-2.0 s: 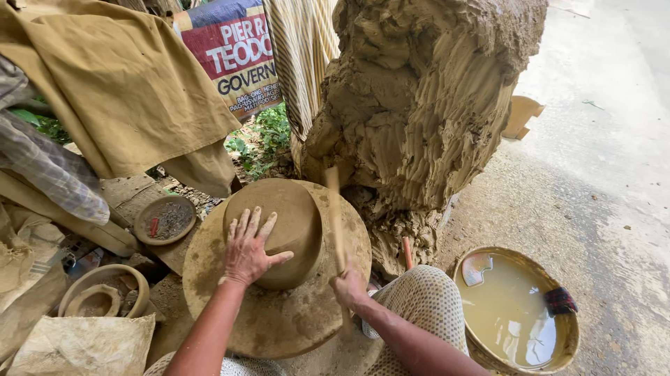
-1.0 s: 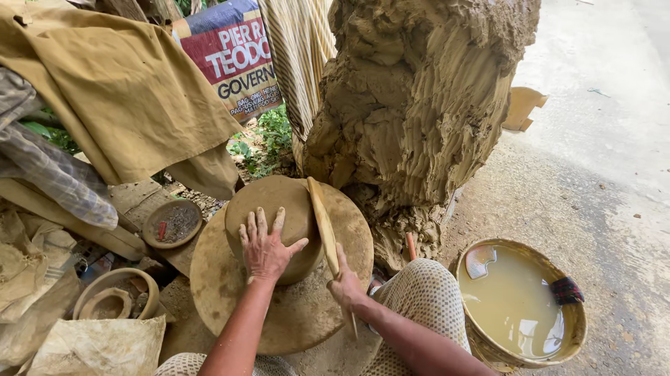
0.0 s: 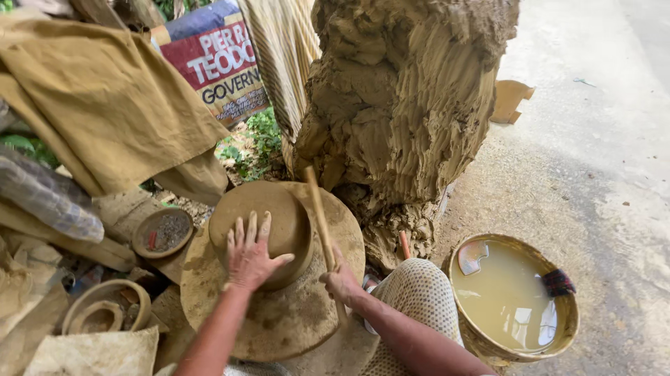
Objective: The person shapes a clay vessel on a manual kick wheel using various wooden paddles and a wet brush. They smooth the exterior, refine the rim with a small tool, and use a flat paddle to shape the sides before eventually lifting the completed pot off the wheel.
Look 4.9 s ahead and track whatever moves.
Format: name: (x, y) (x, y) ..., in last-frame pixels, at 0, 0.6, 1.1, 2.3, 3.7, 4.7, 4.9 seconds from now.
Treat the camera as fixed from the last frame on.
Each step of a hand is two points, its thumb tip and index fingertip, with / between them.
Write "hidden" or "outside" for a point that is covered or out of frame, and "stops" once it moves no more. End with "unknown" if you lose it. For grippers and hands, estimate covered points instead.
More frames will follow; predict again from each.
clay pot: (261, 233) (264, 234) (263, 249) (253, 259) (249, 251) (266, 232) (267, 243)
flat wooden paddle: (325, 240) (327, 241) (322, 247) (275, 228) (487, 272) stops
orange pointed stick: (405, 247) (405, 247) (405, 247) (405, 247) hidden (561, 290) (561, 329)
left hand: (291, 254)/(264, 212) (296, 250)/(263, 216) (206, 242)/(189, 231) (232, 254)/(194, 247) (231, 272)/(186, 261) (250, 241)/(215, 220) (243, 238)/(207, 220)
right hand: (327, 282)/(337, 243) (328, 284)/(337, 242) (320, 271)/(331, 236) (289, 248)/(294, 220) (408, 231)/(414, 230) (587, 328)/(593, 334) (595, 355)/(600, 356)

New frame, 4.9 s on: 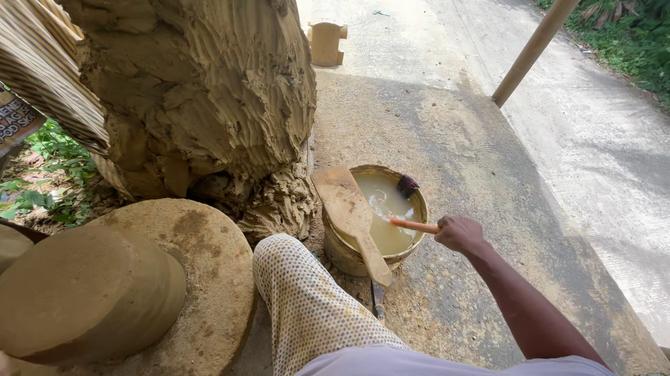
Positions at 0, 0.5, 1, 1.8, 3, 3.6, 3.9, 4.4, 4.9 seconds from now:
clay pot: (89, 295) (89, 295) (89, 295) (89, 295) (89, 295) (89, 295) (89, 295) (106, 307) (16, 320)
round pottery wheel: (138, 298) (138, 298) (138, 298) (141, 351) (136, 355) (80, 357) stops
orange pointed stick: (417, 226) (343, 139) (120, 260) outside outside (335, 262) hidden hidden hidden
left hand: (52, 329)/outside outside outside outside outside outside outside (11, 363)/(60, 329) outside
right hand: (438, 235)/(441, 233) (381, 158)/(380, 151) (199, 225)/(176, 213) outside/(1, 228) outside (339, 270)/(345, 266) (299, 260)/(304, 259) (123, 237)/(134, 250) (55, 220)/(25, 242)

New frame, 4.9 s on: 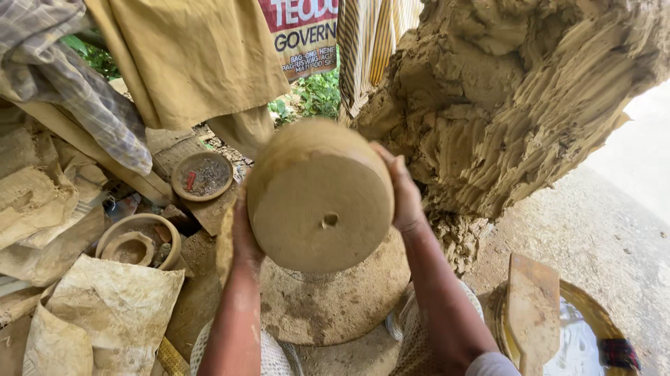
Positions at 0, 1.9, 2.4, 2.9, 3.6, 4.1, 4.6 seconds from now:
clay pot: (319, 196) (266, 199) (288, 224) (292, 216) (320, 212) (316, 206) (316, 206)
left hand: (239, 189)/(258, 177) (214, 194)/(215, 187) (245, 222)/(240, 195) (249, 225)/(245, 191) (279, 218)/(269, 188) (176, 234)/(173, 214) outside
right hand: (396, 158)/(361, 154) (558, 272)/(556, 270) (343, 202)/(362, 187) (340, 207)/(336, 185) (363, 203)/(356, 184) (467, 272)/(489, 240) (525, 349)/(551, 331)

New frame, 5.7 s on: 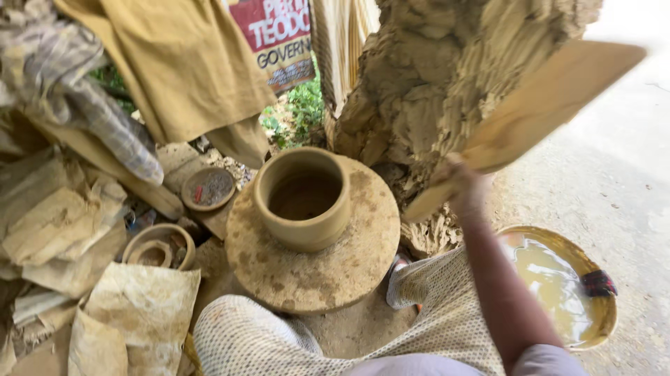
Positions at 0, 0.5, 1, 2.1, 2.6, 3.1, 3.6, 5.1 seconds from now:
clay pot: (304, 198) (304, 198) (281, 202) (282, 200) (276, 194) (280, 195) (282, 200) (281, 201)
flat wooden paddle: (529, 123) (379, 218) (351, 228) (374, 218) (343, 224) (347, 228) (376, 214) (362, 221)
round anvil stone: hidden (291, 176) hidden (302, 203) (303, 202) (303, 202) (304, 201) hidden
left hand: outside/(18, 344) (266, 158)/(286, 154) (316, 185)/(314, 192) (310, 185)/(310, 196) (307, 176)/(310, 189) (313, 181)/(311, 188) (309, 182)/(310, 192) (316, 190)/(313, 195)
right hand: (451, 163)/(458, 157) (368, 239)/(372, 230) (355, 246)/(356, 231) (351, 244)/(353, 235) (342, 252)/(348, 224) (343, 257)/(352, 232) (357, 231)/(361, 222) (354, 248)/(367, 225)

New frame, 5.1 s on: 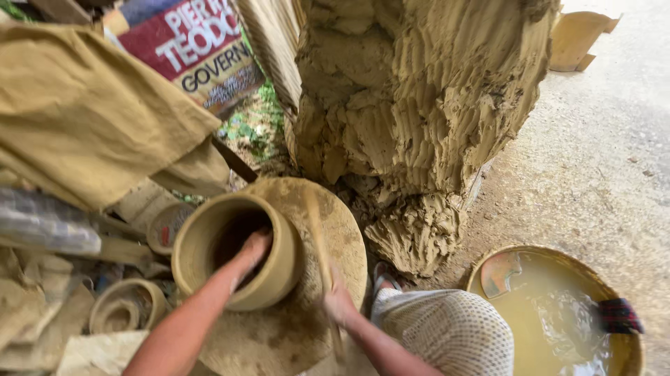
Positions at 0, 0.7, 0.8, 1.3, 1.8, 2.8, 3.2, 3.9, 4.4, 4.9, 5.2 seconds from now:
flat wooden paddle: (323, 266) (335, 244) (336, 249) (311, 283) (341, 237) (326, 279) (306, 274) (314, 275) (339, 251) (305, 276) (315, 279)
left hand: (272, 227)/(275, 229) (266, 227)/(272, 232) (265, 224)/(271, 229) (272, 231)/(272, 232) (271, 233)/(276, 237) (266, 225)/(270, 227) (258, 225)/(262, 227) (268, 231)/(268, 232) (260, 226)/(261, 231) (265, 229)/(264, 231) (273, 233)/(271, 230)
right hand: (322, 299)/(337, 261) (327, 279)/(341, 255) (323, 281)/(333, 253) (317, 318)/(323, 274) (323, 276)/(331, 253) (321, 293)/(336, 252) (312, 301)/(321, 253) (320, 307)/(322, 263) (315, 286)/(326, 257) (312, 310)/(315, 267) (319, 308)/(324, 266)

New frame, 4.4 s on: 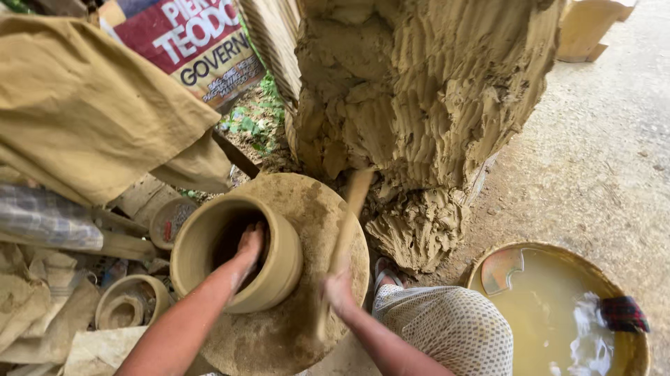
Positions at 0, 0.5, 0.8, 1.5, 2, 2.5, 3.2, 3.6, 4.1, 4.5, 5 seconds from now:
flat wooden paddle: (342, 245) (308, 270) (318, 273) (317, 254) (311, 273) (331, 234) (306, 279) (310, 275) (320, 258) (310, 276) (316, 256)
left hand: (264, 220)/(265, 225) (269, 223)/(268, 225) (277, 227)/(275, 224) (269, 225)/(265, 225) (272, 222)/(269, 221) (268, 227)/(266, 228) (269, 226)/(267, 225) (274, 224)/(272, 224) stops
right hand: (318, 280)/(329, 251) (315, 304)/(318, 261) (322, 302)/(328, 261) (324, 284)/(325, 244) (315, 305)/(321, 259) (326, 282)/(326, 253) (312, 312)/(317, 264) (319, 291)/(340, 254) (320, 289)/(324, 248) (317, 308)/(322, 262) (319, 287)/(322, 248)

